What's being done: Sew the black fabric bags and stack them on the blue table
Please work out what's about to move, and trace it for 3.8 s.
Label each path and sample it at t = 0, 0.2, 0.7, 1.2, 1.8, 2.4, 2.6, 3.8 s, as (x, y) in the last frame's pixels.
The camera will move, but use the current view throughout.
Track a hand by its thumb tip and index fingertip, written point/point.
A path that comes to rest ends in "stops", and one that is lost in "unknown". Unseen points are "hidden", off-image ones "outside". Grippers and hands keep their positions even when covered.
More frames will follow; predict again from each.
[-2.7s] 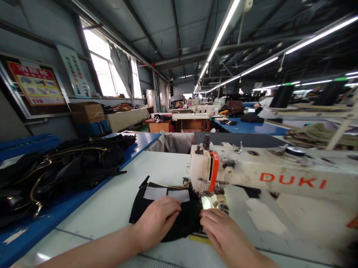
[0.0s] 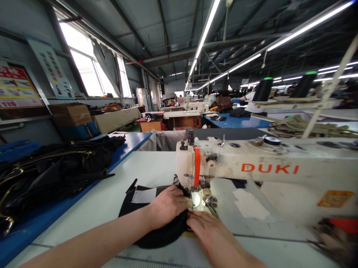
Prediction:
black fabric bag with white labels: (155, 214) (154, 216) (151, 212) (152, 213) (153, 210) (156, 203) (156, 204) (135, 245)
left hand: (189, 208)/(189, 208) (188, 209)/(191, 208) (184, 219)/(193, 205) (182, 218)/(192, 206) (183, 212)/(192, 201) (184, 201)/(189, 197) (184, 200)/(189, 197) (149, 213)/(156, 210)
right hand: (197, 231)/(186, 229) (200, 237)/(184, 230) (204, 231)/(190, 231) (199, 215)/(192, 217) (199, 213)/(193, 215) (200, 215)/(194, 217) (201, 215)/(194, 217) (184, 225)/(179, 229)

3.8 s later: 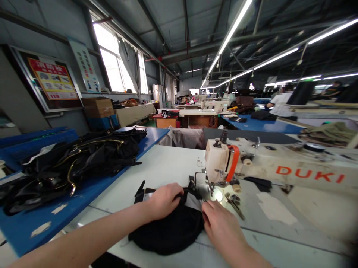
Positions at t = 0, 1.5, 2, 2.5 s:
black fabric bag with white labels: (168, 222) (168, 243) (170, 247) (171, 250)
left hand: (178, 198)/(184, 197) (170, 209)/(171, 203) (143, 203)/(148, 203) outside/(134, 230)

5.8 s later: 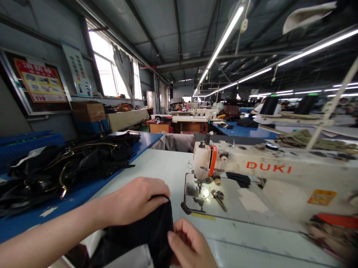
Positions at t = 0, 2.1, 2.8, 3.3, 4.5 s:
black fabric bag with white labels: (140, 238) (177, 194) (175, 193) stops
right hand: (165, 236)/(173, 246) (209, 206)/(202, 206) (212, 207)/(202, 207) (211, 208)/(201, 206) (210, 211)/(204, 211)

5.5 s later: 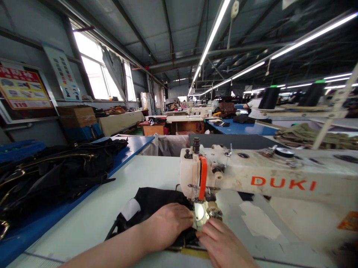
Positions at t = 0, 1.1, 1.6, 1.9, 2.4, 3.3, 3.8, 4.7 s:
black fabric bag with white labels: (156, 215) (157, 214) (156, 213) (157, 212) (154, 212) (154, 211) (154, 210) (157, 205)
left hand: (192, 227)/(196, 229) (189, 225)/(196, 225) (188, 223)/(195, 223) (187, 221)/(195, 222) (187, 215)/(197, 218) (190, 225)/(195, 228) (188, 223)/(195, 229) (181, 214)/(194, 213)
right hand: (203, 242)/(198, 244) (203, 226)/(194, 225) (203, 227)/(194, 222) (203, 227)/(195, 228) (205, 238)/(194, 234) (196, 232)/(199, 235) (201, 232)/(199, 236) (204, 228)/(194, 221)

